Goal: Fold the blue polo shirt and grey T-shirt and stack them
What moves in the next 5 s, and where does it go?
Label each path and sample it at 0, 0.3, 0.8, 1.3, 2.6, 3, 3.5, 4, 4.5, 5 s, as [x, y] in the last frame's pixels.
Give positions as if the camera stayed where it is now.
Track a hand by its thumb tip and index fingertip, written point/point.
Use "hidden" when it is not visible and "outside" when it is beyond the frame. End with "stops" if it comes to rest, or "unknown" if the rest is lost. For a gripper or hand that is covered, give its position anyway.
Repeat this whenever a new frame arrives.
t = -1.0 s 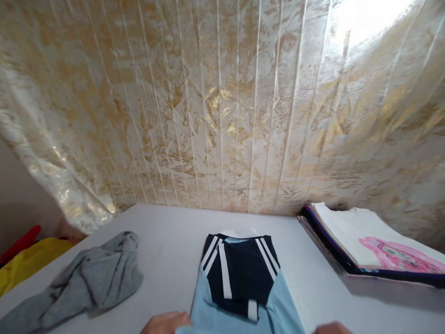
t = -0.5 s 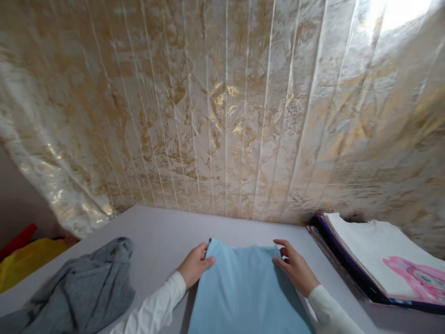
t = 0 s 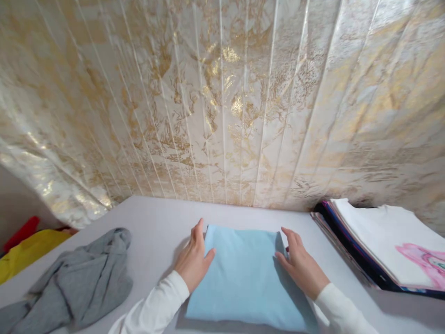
left hand: [212, 248]/[208, 225] [234, 288]/[236, 260] [242, 282]/[241, 249] [241, 273]/[233, 244] [285, 300]/[290, 281] [288, 304]/[294, 289] [275, 290]/[269, 252] [214, 226]/[210, 240] [214, 226]/[214, 238] [206, 240]/[215, 238]
right hand: [278, 249]/[277, 231] [254, 290]/[253, 261] [249, 275]/[252, 248] [251, 266]/[254, 242] [280, 238]/[280, 240] [285, 238]/[282, 239] [287, 259]/[287, 245] [281, 242]/[284, 234] [283, 246]/[284, 233] [283, 248]/[282, 236]

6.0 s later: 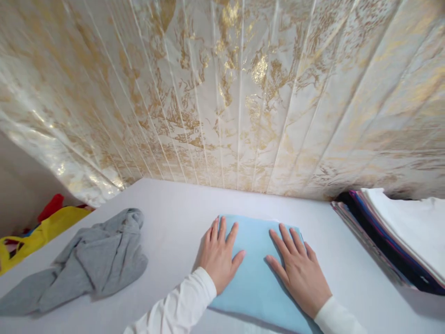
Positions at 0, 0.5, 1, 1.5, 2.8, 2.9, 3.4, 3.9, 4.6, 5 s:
light blue polo shirt: [257, 267] [259, 268] [261, 267] [263, 260] [259, 262] [261, 262] [260, 262] [264, 265] stops
left hand: [242, 250]/[236, 223] [252, 284]/[253, 252] [285, 292]/[286, 255] [270, 253]/[265, 225] [292, 277]/[289, 240] [300, 278]/[294, 239] [310, 299]/[316, 276] [300, 233]/[307, 232] [307, 230]/[306, 231] [304, 228]/[303, 227]
right hand: [269, 254]/[271, 231] [255, 290]/[257, 254] [313, 244]/[305, 234] [306, 231]/[305, 229] [298, 232]/[297, 226] [299, 239]/[296, 226] [312, 241]/[303, 229] [322, 276]/[318, 279] [312, 280]/[324, 290] [308, 269]/[323, 288]

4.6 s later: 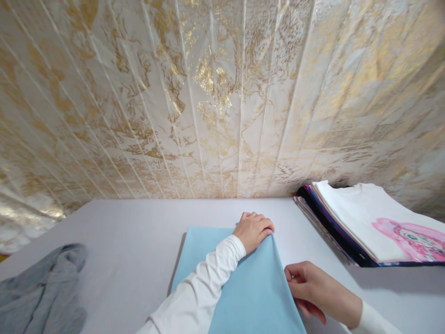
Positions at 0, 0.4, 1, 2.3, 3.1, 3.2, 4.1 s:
light blue polo shirt: [236, 282] [236, 281] [232, 281] [238, 290] [227, 310] [234, 276] [232, 285]
left hand: [273, 232]/[273, 234] [271, 231]/[270, 230] [265, 254]/[265, 236] [195, 280]/[187, 285] [138, 277]/[136, 246] [138, 264]/[134, 238] [194, 276]/[199, 252]
right hand: [279, 287]/[290, 294] [274, 277]/[290, 292] [281, 256]/[271, 236] [225, 297]/[228, 258] [225, 246]/[220, 208] unknown

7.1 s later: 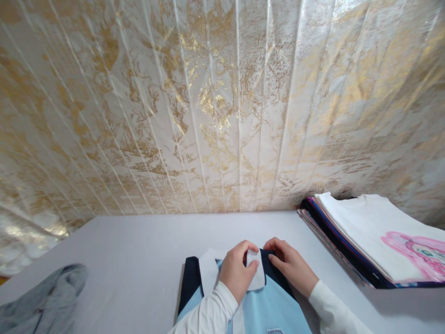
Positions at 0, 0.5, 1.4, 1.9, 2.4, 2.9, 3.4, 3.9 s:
light blue polo shirt: [240, 302] [242, 308] outside outside [239, 333] [238, 330] [236, 313] [237, 309]
left hand: [254, 264]/[258, 254] [251, 262]/[250, 241] outside/[223, 313] outside [221, 329]/[217, 278] outside/[248, 328] [189, 264]/[201, 254] [210, 251]/[209, 255]
right hand: [273, 258]/[266, 253] [271, 264]/[259, 249] outside/[249, 304] outside [268, 314]/[255, 274] [255, 330]/[248, 280] [250, 252]/[245, 241] [247, 245]/[253, 254]

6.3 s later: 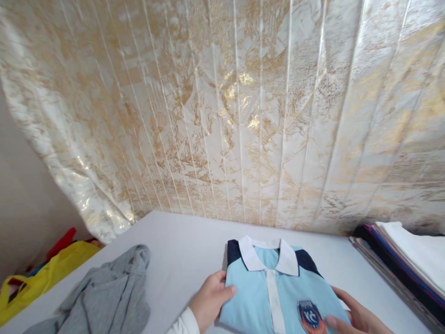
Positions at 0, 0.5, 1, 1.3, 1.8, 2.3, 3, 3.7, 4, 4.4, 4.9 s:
light blue polo shirt: [274, 289] [276, 294] [274, 297] [274, 297] [274, 298] [271, 298] [271, 299] [270, 298] [272, 301] stops
left hand: [241, 286]/[235, 282] [240, 296]/[239, 282] [227, 307]/[238, 273] outside/[319, 327] outside outside/[270, 304] outside/[270, 306] [246, 275]/[244, 252] [252, 276]/[243, 250] [265, 271]/[261, 249] [249, 240]/[254, 237]

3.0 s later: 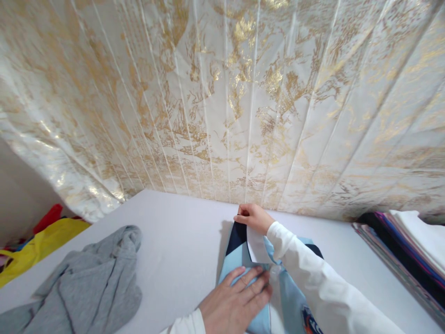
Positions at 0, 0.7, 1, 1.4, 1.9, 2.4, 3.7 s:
light blue polo shirt: [273, 284] [272, 283] [272, 284] [273, 286] [273, 284] [279, 287] [281, 294]
left hand: [262, 322]/[272, 291] [246, 260]/[244, 236] [252, 260]/[243, 234] [266, 255]/[262, 232] [249, 223]/[254, 220] [274, 273]/[277, 248] [310, 296]/[302, 268]
right hand: [235, 218]/[240, 222] [270, 242]/[262, 229] [282, 265]/[283, 239] [292, 255]/[292, 236] [290, 232]/[290, 233] [323, 265]/[312, 247] [314, 262]/[309, 260]

